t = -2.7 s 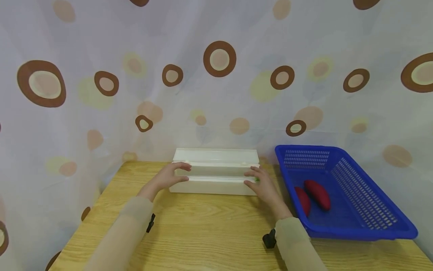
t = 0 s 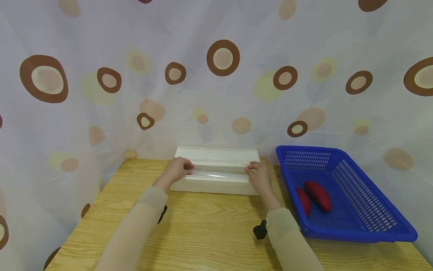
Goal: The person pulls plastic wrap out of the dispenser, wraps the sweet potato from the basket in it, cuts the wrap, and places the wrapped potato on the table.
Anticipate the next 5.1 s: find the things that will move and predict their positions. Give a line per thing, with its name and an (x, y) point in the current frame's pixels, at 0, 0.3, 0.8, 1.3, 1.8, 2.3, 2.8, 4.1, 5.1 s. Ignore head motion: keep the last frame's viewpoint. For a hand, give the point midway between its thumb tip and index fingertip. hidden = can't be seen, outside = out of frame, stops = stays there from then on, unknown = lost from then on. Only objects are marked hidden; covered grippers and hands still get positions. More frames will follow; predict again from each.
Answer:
clear plastic wrap: (218, 172) (217, 171) (216, 169) (215, 169) (214, 167) (214, 166) (214, 164) (214, 159) (214, 154)
left hand: (202, 169) (199, 168) (194, 164) (192, 162) (190, 159) (190, 154) (188, 151) (186, 141) (185, 133)
right hand: (252, 167) (253, 167) (252, 167) (252, 164) (254, 162) (256, 157) (256, 153) (256, 141) (258, 133)

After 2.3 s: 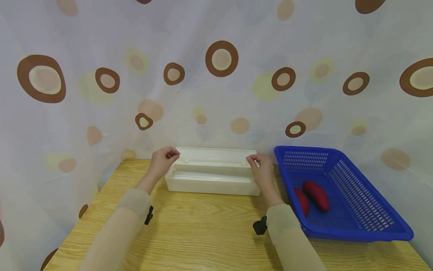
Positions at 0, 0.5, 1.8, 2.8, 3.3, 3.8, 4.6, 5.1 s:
clear plastic wrap: (213, 166) (213, 165) (213, 159) (213, 154) (213, 152) (212, 149) stops
left hand: (188, 155) (187, 151) (184, 142) (183, 134) (182, 129) (182, 124) stops
right hand: (254, 157) (254, 153) (255, 142) (256, 133) (257, 129) (258, 124) stops

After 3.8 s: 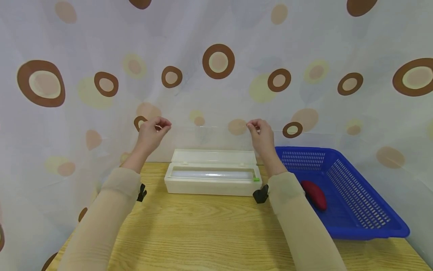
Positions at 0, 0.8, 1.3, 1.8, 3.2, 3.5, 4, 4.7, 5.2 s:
clear plastic wrap: (210, 150) (210, 149) (211, 149) (211, 150) (210, 159) (210, 163) (208, 174) (207, 189) (209, 198)
left hand: (180, 126) (179, 123) (179, 123) (179, 125) (173, 146) (170, 154) (165, 174) (164, 193) (165, 211)
right hand: (255, 124) (255, 121) (256, 123) (257, 122) (259, 143) (259, 152) (259, 171) (258, 203) (264, 214)

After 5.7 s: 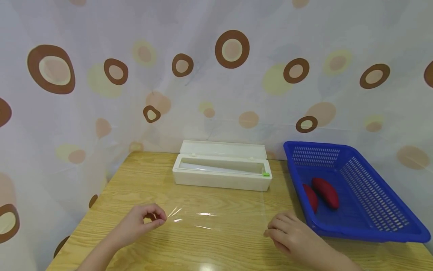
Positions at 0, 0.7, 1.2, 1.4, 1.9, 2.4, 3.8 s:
clear plastic wrap: (219, 202) (219, 206) (219, 205) (219, 199) (221, 175) (224, 151) hidden
left hand: (175, 217) (181, 227) (180, 225) (177, 213) (176, 171) (183, 130) unknown
right hand: (274, 232) (272, 239) (271, 238) (275, 229) (279, 178) (283, 134) unknown

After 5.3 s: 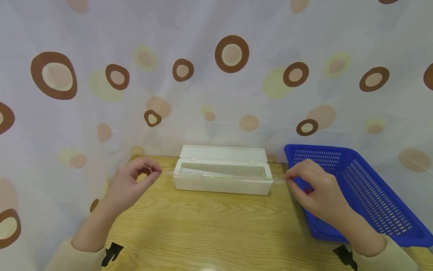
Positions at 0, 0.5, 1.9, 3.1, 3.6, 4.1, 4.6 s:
clear plastic wrap: (223, 176) (220, 195) (219, 215) (218, 219) stops
left hand: (170, 171) (167, 200) (179, 243) stops
right hand: (291, 179) (286, 209) (273, 263) (285, 250) (308, 211) (319, 175) (322, 168)

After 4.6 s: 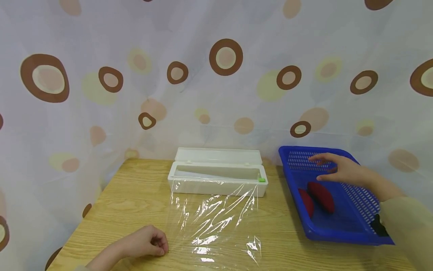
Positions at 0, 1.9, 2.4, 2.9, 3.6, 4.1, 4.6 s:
red sweet potato: (322, 196) (321, 196) (320, 195) (322, 190) (326, 176) (320, 164) (308, 154)
right hand: (316, 169) (321, 189) (320, 189) (321, 183) (323, 168) (318, 157) (308, 147)

